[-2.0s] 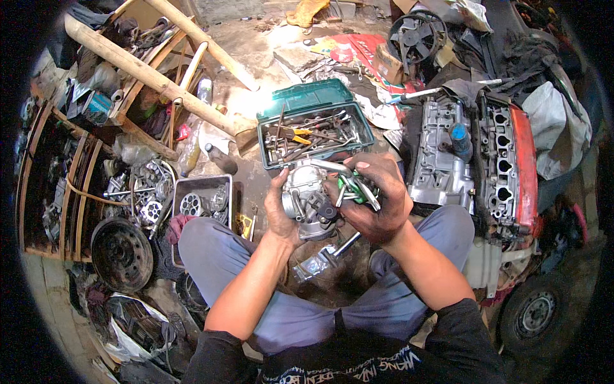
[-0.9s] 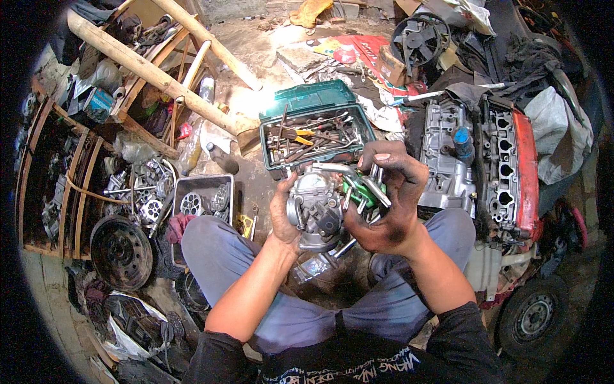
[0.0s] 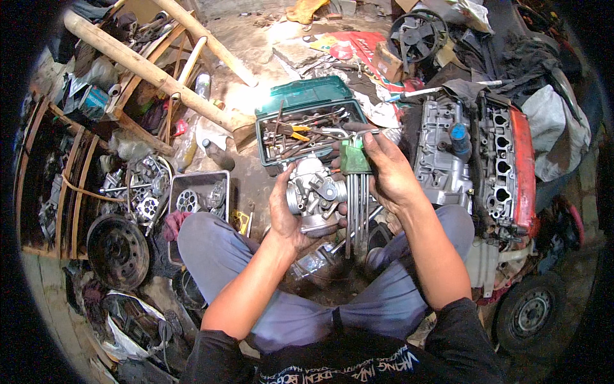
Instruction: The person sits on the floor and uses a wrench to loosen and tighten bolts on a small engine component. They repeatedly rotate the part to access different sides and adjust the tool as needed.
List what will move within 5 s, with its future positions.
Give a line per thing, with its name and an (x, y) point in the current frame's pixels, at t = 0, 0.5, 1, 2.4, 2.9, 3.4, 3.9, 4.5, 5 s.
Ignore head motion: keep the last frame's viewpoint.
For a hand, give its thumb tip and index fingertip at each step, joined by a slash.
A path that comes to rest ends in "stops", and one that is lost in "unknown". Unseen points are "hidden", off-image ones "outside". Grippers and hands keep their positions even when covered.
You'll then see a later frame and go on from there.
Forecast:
silver carburetor: (314, 195) (314, 195) (308, 202) hidden (304, 241) stops
hex key set in green holder: (355, 171) (357, 168) (363, 172) (354, 190) (297, 196) (286, 192) (275, 182) (280, 182) (290, 188)
metal-handled hammer: (349, 238) (349, 238) (349, 238) (349, 238) (349, 238) (348, 229) (347, 232) (293, 294) (319, 263)
left hand: (289, 163)/(334, 165) (284, 164)/(335, 166) (290, 185)/(308, 189) (330, 181)/(342, 186) (295, 198)/(291, 183) (277, 198)/(284, 186) (267, 188)/(278, 181) (269, 180)/(289, 186) (277, 185)/(287, 186)
right hand: (370, 130)/(347, 130) (377, 127)/(351, 126) (377, 135)/(357, 145) (368, 163)/(356, 165) (357, 227)/(358, 218) (343, 244)/(337, 238) (352, 249)/(341, 238) (363, 255)/(363, 225) (344, 267)/(320, 241)

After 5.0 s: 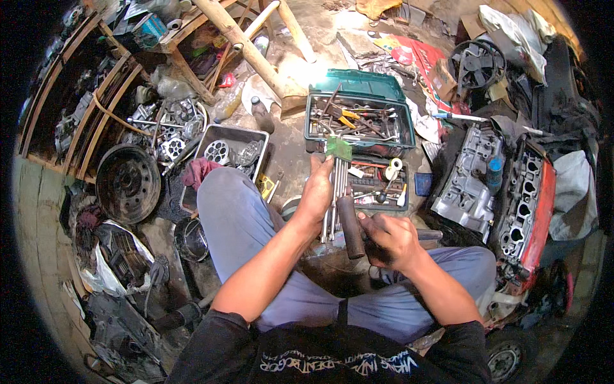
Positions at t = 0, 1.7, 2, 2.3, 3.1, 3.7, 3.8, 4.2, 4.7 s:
hex key set in green holder: (339, 163) (358, 162) (354, 165) (359, 168) (372, 177) (374, 184) (374, 184) (365, 184) (345, 181)
metal-handled hammer: (379, 232) (363, 253) stops
left hand: (329, 156)/(335, 161) (345, 164)/(344, 150) (341, 169)/(339, 157) (348, 177)/(344, 162) (355, 188)/(351, 169) (357, 195)/(361, 177) (357, 196)/(360, 177) (353, 201)/(354, 178) (339, 195)/(336, 175)
right hand: (369, 254)/(358, 221) (366, 215)/(377, 214) (372, 222)/(379, 224) (402, 141)/(396, 145) (381, 161)/(381, 158) (385, 182)/(385, 177) (385, 181)/(385, 177) (380, 186)/(380, 182) (414, 171)/(410, 170)

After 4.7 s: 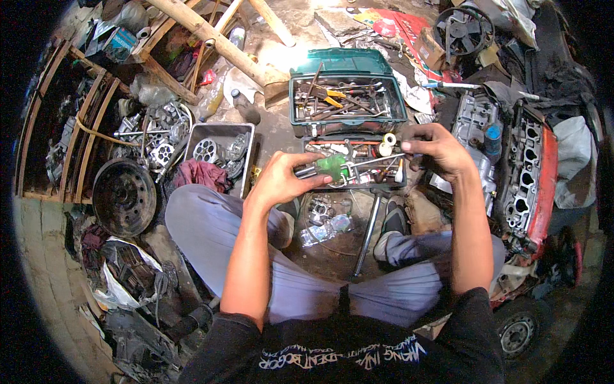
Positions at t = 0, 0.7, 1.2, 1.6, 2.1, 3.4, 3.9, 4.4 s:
silver carburetor: (319, 208) (319, 208) (319, 208) (319, 208) (321, 202) (333, 138) (315, 139) (311, 139)
hex key set in green holder: (328, 168) (354, 192) (352, 217) (352, 210) (348, 217) stops
long L-shaped hex key: (378, 159) (397, 163) (361, 193) (357, 194) (362, 192) (378, 143) (364, 147) (365, 146)
left hand: (327, 182)/(321, 160) (357, 193)/(344, 187) (353, 220)/(345, 214) (348, 213)/(340, 208) (330, 206)/(308, 193) (298, 119)/(310, 101) (290, 129)/(278, 104) (303, 133)/(268, 109)
right hand: (404, 148)/(400, 147) (409, 137)/(411, 138) (372, 201)/(377, 197) (368, 201)/(373, 197) (365, 195)/(370, 195) (378, 150)/(380, 159) (367, 148)/(367, 160) (371, 139)/(365, 161)

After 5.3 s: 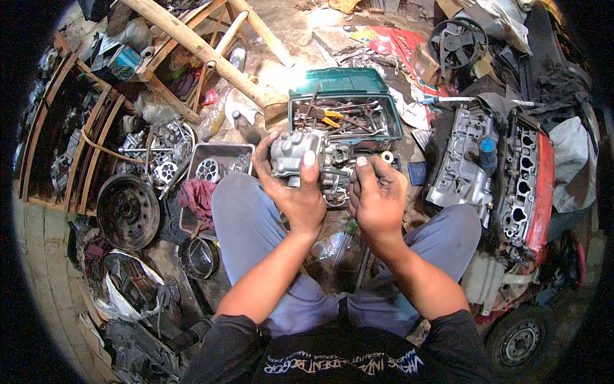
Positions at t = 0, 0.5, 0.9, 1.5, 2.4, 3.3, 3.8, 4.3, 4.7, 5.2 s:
silver carburetor: (309, 163) (308, 164) (310, 162) (313, 165) (327, 168) (323, 165) stops
long L-shaped hex key: (355, 163) (353, 163) (350, 159) (355, 156) (409, 162) (397, 157) (397, 154) (389, 152) (395, 149) (393, 159)
left hand: (311, 153)/(270, 137) (308, 150)/(272, 136) (294, 145)/(280, 136) (296, 140)/(293, 133) (303, 139)/(320, 138) (304, 141)/(306, 136) (305, 144)/(295, 136) (296, 144)/(289, 139) (308, 145)/(304, 141) (316, 147)/(298, 136)
right hand: (355, 165)/(354, 169) (356, 159)/(354, 174) (351, 160)/(351, 170) (361, 175)/(355, 160) (443, 149)/(440, 141) (408, 149)/(412, 144) (416, 139)/(417, 149) (402, 144)/(398, 143) (408, 137)/(399, 130) (427, 134)/(409, 134)

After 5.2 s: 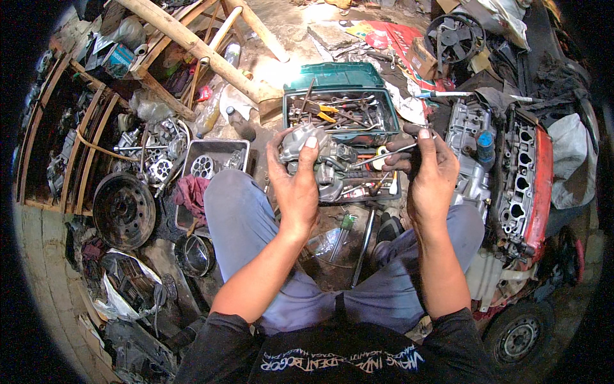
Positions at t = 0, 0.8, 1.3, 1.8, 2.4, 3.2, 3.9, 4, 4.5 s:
silver carburetor: (315, 159) (316, 161) (314, 160) (309, 158) (310, 158) (328, 167) (330, 167) (329, 167) (334, 169)
long L-shaped hex key: (390, 154) (403, 152) (356, 171) (356, 172) (357, 173) (404, 162) (400, 157) (399, 155) (404, 150)
left hand: (310, 141)/(292, 131) (298, 134)/(303, 131) (289, 136)/(289, 121) (288, 139)/(281, 126) (294, 141)/(280, 125) (301, 137)/(332, 136) (308, 140)/(324, 137) (309, 141)/(322, 137) (313, 142)/(325, 138)
right hand: (425, 128)/(406, 129) (444, 139)/(428, 123) (359, 177)/(349, 176) (356, 173)/(344, 187) (360, 179)/(360, 176) (415, 155)/(416, 146) (401, 156)/(404, 144) (395, 157)/(397, 145) (391, 156)/(395, 137)

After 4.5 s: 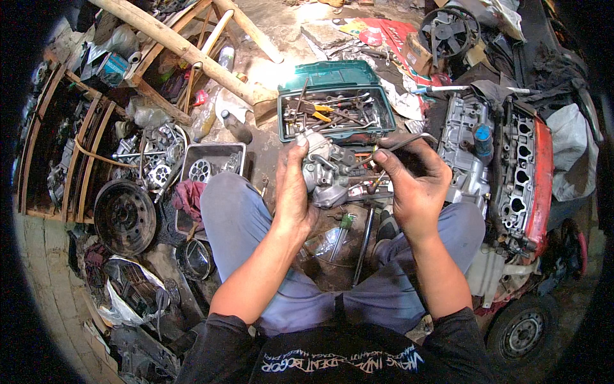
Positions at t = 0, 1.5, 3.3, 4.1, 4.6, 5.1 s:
long L-shaped hex key: (394, 148) (380, 137) (364, 150) stops
left hand: (303, 143)/(316, 139) (309, 142)/(335, 140) (298, 143)/(290, 138) stops
right hand: (381, 155)/(384, 135) (368, 151)/(373, 141) (348, 160)/(352, 161) stops

